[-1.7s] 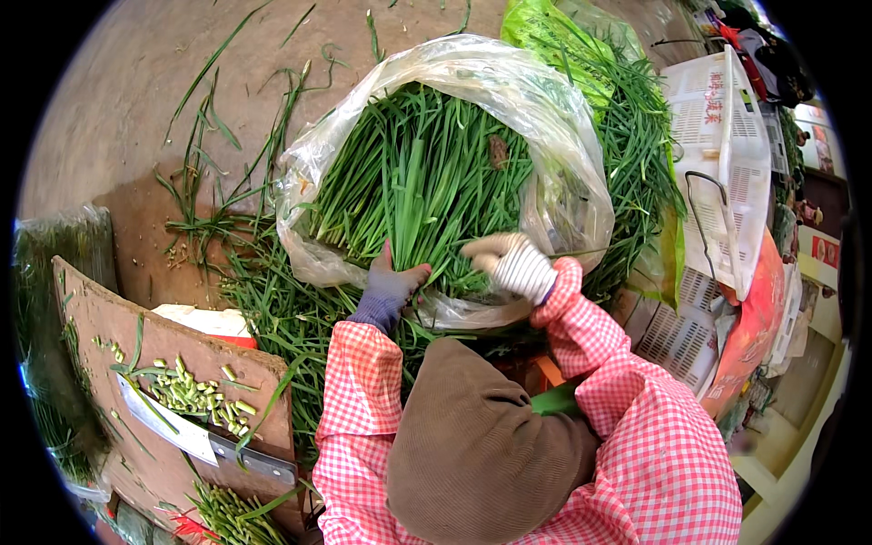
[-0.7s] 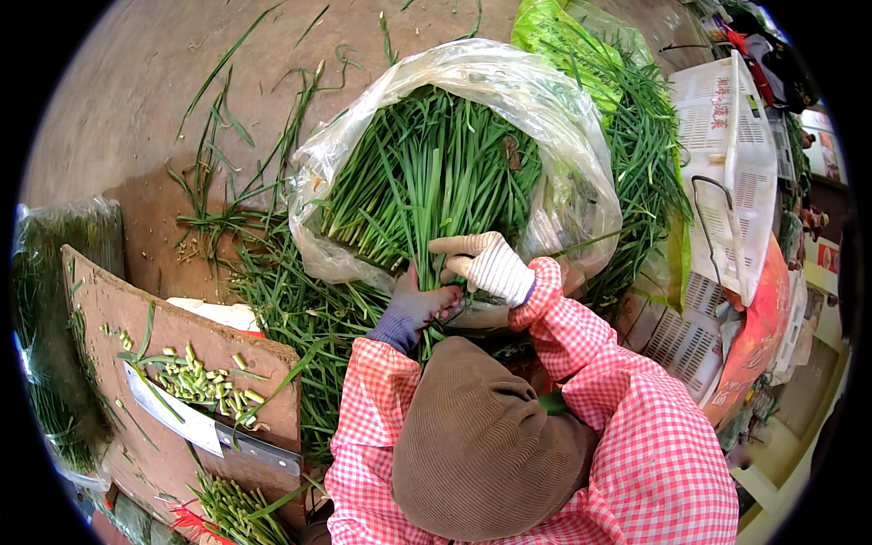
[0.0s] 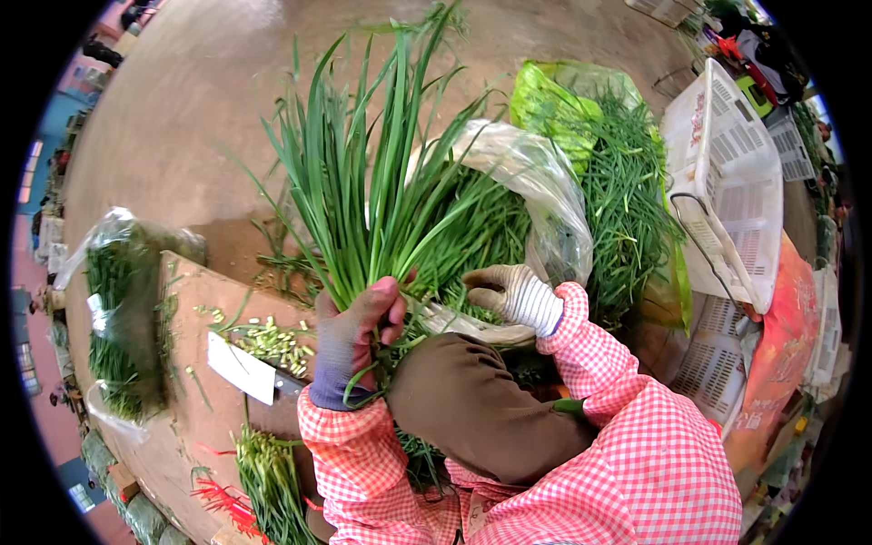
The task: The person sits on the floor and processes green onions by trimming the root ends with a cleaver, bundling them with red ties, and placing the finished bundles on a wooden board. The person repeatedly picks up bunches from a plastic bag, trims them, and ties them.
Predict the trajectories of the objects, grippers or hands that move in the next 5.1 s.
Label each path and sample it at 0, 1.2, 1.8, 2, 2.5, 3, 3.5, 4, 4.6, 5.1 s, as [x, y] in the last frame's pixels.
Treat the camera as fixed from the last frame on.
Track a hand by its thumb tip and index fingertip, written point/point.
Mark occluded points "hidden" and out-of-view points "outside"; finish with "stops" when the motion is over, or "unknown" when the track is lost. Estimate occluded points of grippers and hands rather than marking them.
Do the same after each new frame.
bunch of green onions: [365, 204] [124, 480] [130, 431] [196, 516] outside outside outside outside outside outside
left hand: [393, 277]/[404, 281] [163, 508]/[123, 459] [158, 451]/[136, 418] [169, 544]/[144, 504] outside outside outside outside outside outside
right hand: [472, 297]/[467, 274] [284, 479]/[262, 435] [260, 472]/[228, 423] [333, 457]/[318, 423] [386, 438]/[388, 401] [371, 508]/[365, 490] [381, 448]/[385, 425] [390, 459]/[383, 448] [388, 384]/[386, 364] [371, 488]/[374, 473]

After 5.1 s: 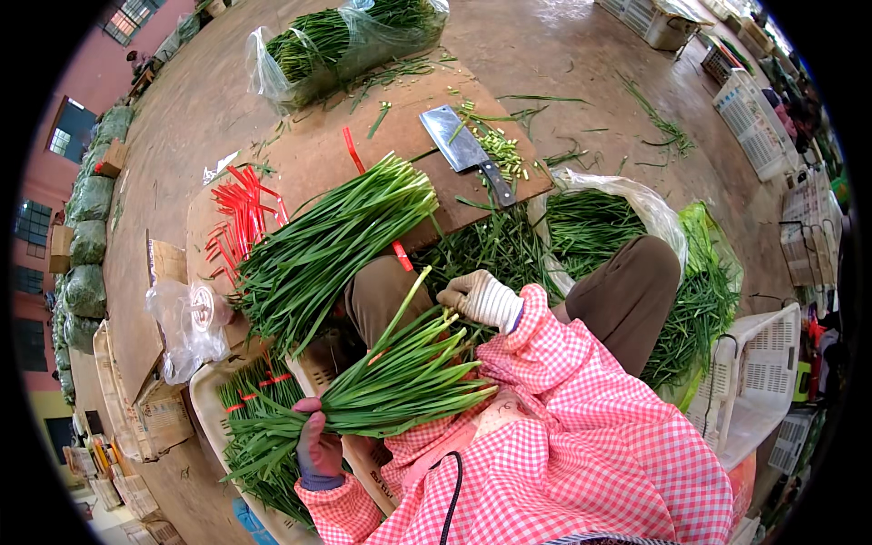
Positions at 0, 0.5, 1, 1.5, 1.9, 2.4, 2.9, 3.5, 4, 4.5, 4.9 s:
bunch of green onions: [375, 392] [373, 393] [368, 377] [368, 364] [366, 364] [370, 365] [375, 358] [367, 360] [368, 358] [372, 349] [373, 346]
left hand: [317, 418]/[313, 401] [313, 419]/[307, 403] [312, 401]/[304, 387] [316, 395]/[307, 376] [315, 396]/[307, 375] [317, 390]/[310, 371] [316, 386]/[309, 365] [311, 390]/[305, 370] [312, 386]/[306, 365] [315, 376]/[310, 358] [314, 380]/[307, 366]
right hand: [442, 296]/[445, 294] [530, 244]/[535, 237] [506, 247]/[504, 251] [445, 314]/[444, 315] [556, 222]/[562, 218] [431, 305]/[424, 296] [512, 252]/[511, 258] [521, 249]/[519, 221] [444, 275]/[444, 262] [445, 279]/[442, 287] [499, 255]/[497, 238]

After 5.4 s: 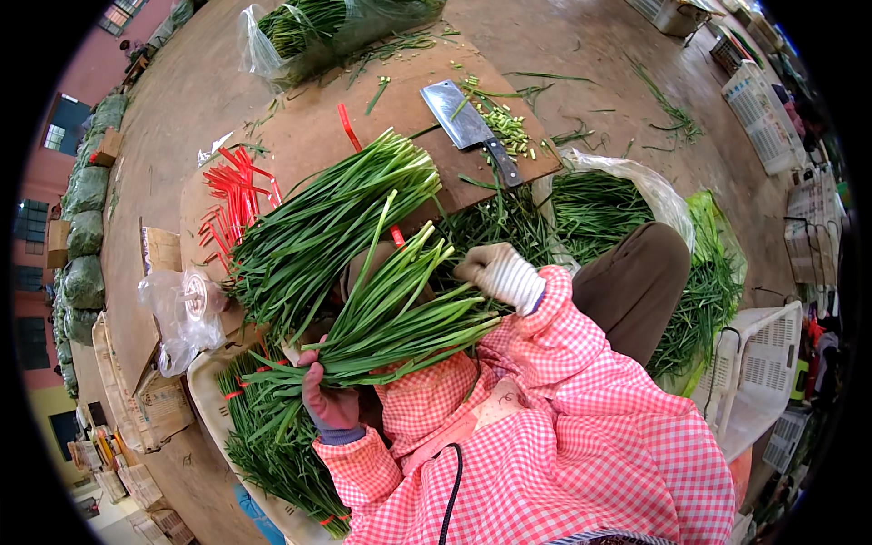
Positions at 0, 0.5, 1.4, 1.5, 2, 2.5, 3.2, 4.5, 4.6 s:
bunch of green onions: [375, 330] [375, 329] [369, 316] [366, 317] [364, 312] [364, 313] [366, 314] [348, 307] [348, 307]
left hand: [316, 370]/[306, 355] [313, 369]/[305, 355] [311, 363]/[308, 345] [306, 362]/[303, 345] [311, 357]/[307, 336] [304, 361]/[310, 340] [302, 368]/[311, 351] [301, 362]/[303, 340] [300, 363]/[303, 342]
right hand: [461, 268]/[463, 274] [474, 232]/[468, 235] [501, 213]/[499, 216] [515, 227]/[513, 233] [478, 283]/[480, 247] [484, 259]/[476, 258] [460, 302]/[457, 310] [426, 268]/[420, 260] [426, 270]/[422, 263]

